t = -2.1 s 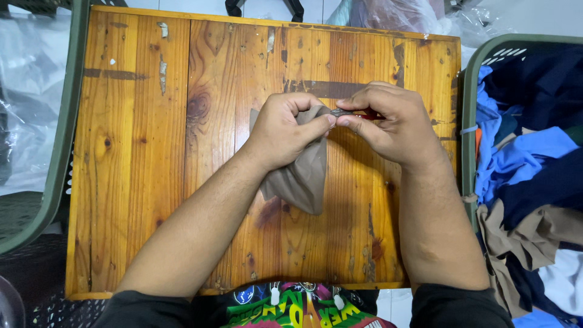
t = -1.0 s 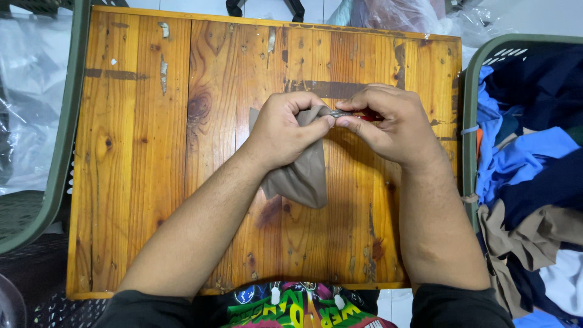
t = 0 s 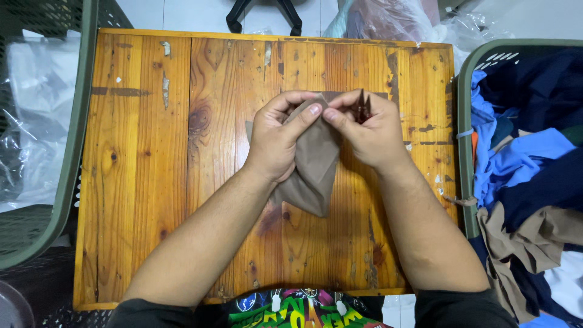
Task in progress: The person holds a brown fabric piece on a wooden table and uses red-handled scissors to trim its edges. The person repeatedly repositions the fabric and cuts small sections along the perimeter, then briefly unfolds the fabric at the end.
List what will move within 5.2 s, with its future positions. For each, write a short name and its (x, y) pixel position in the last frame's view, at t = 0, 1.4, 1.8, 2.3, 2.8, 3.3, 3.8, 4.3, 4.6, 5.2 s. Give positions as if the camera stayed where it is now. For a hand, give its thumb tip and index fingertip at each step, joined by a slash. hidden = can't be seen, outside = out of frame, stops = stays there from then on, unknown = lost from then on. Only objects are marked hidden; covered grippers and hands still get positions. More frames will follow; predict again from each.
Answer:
brown fabric piece: (311, 159) (321, 167) (319, 163) stops
red-handled scissors: (363, 108) (374, 107) (355, 103) (349, 111) (349, 113) stops
left hand: (316, 106)/(314, 93) (329, 117)/(331, 109) (318, 110)/(322, 104) (325, 110)/(324, 101) (326, 113)/(324, 105) stops
right hand: (326, 112)/(331, 105) (337, 102)/(338, 99) (367, 93)/(352, 87) (341, 110)/(329, 99) (337, 111)/(327, 107) (334, 112)/(326, 109) stops

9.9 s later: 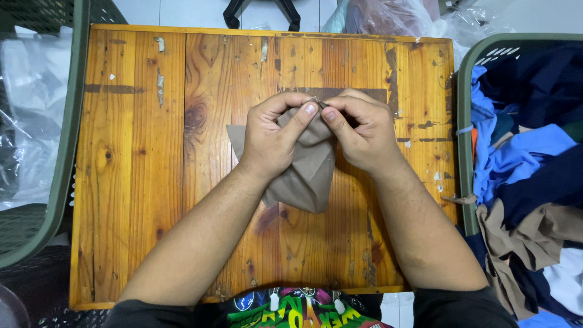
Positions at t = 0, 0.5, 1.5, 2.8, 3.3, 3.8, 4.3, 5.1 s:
brown fabric piece: (303, 160) (304, 161) (306, 152) (324, 165) stops
red-handled scissors: (338, 112) (339, 112) (357, 113) (371, 114) (369, 117) (373, 114) (382, 100) (364, 115)
left hand: (313, 104)/(316, 101) (314, 104)/(317, 101) (306, 93)/(313, 71) (342, 120)/(345, 114) (334, 125)/(342, 124) (332, 121)/(338, 125) (328, 118)/(335, 118) (331, 111)/(340, 106)
right hand: (326, 103)/(320, 111) (327, 105)/(319, 111) (327, 117)/(328, 110) (334, 117)/(337, 99) (330, 116)/(332, 109) (331, 120)/(332, 104) (351, 97)/(347, 94) (341, 117)/(342, 107)

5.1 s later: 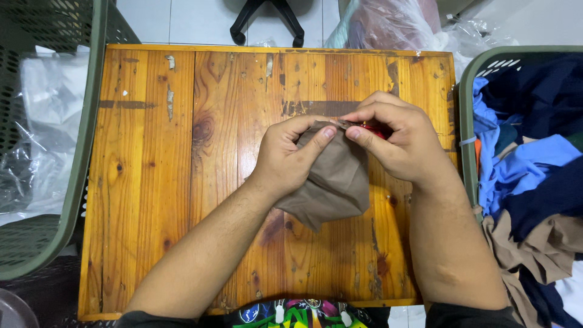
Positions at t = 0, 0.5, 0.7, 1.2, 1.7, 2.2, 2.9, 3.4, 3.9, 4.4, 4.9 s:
red-handled scissors: (366, 128) (364, 130) (364, 128) (362, 129) (361, 132) (361, 129) (368, 124) (369, 130) (367, 132) (365, 135) (357, 140)
left hand: (334, 125)/(342, 120) (332, 124)/(338, 120) (332, 123)/(339, 121) (336, 127)/(343, 125) (336, 133)/(343, 133) (335, 132)/(342, 130) (315, 113)/(323, 113) (319, 120)/(325, 118) (318, 119)/(325, 119) (323, 121)/(329, 121) (316, 123)/(320, 122)
right hand: (344, 130)/(345, 121) (340, 126)/(340, 121) (340, 125)/(340, 121) (338, 128)/(339, 119) (336, 132)/(335, 123) (338, 127)/(337, 119) (347, 129)/(345, 120) (347, 134)/(341, 127) (347, 139)/(341, 128) (347, 142)/(340, 130) (342, 151)/(335, 137)

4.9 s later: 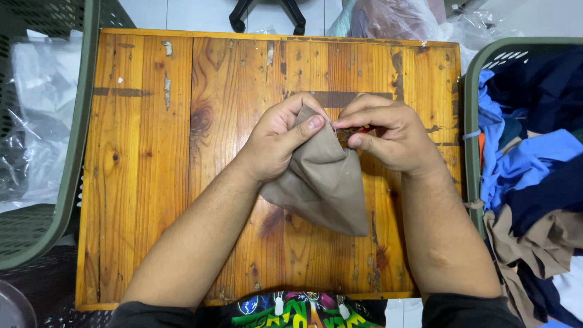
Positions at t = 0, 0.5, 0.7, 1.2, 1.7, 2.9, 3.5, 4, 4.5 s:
red-handled scissors: (361, 132) (358, 133) (358, 134) (355, 135) (355, 132) (358, 118) stops
left hand: (319, 114)/(323, 112) (319, 113)/(323, 111) (318, 115)/(322, 112) (320, 115)/(324, 113) (318, 114)/(322, 112) (334, 118)/(331, 109) stops
right hand: (345, 144)/(338, 128) (344, 145)/(338, 129) (342, 147)/(337, 131) (339, 147)/(335, 133) (338, 141)/(336, 131) (335, 120)/(337, 107) (333, 120)/(336, 108) stops

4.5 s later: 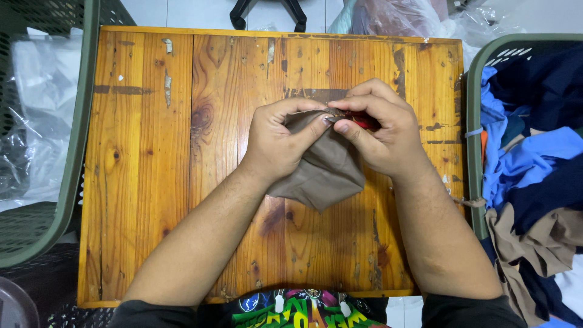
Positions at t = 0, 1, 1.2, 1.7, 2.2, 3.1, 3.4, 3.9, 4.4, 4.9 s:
brown fabric piece: (321, 163) (322, 163) (321, 164) (321, 165) (321, 166) (322, 167) (324, 162) (326, 162) (327, 143) (347, 128)
red-handled scissors: (356, 118) (359, 117) (358, 117) (357, 118) (356, 120) (361, 122) (383, 107) (380, 114) (391, 102) (390, 105)
left hand: (332, 117)/(332, 109) (332, 118)/(332, 111) (334, 120)/(332, 116) (329, 119)/(333, 116) (329, 119)/(335, 118) (329, 122)/(336, 118) (323, 113)/(329, 113) (328, 115)/(325, 107) (311, 105)/(312, 97) (323, 155)/(346, 115)
right hand: (332, 121)/(334, 104) (337, 121)/(339, 104) (338, 121)/(343, 103) (338, 121)/(342, 104) (337, 125)/(338, 108) (336, 124)/(337, 114) (360, 105)/(356, 92) (341, 120)/(342, 103) (357, 93)/(365, 74) (352, 113)/(354, 97)

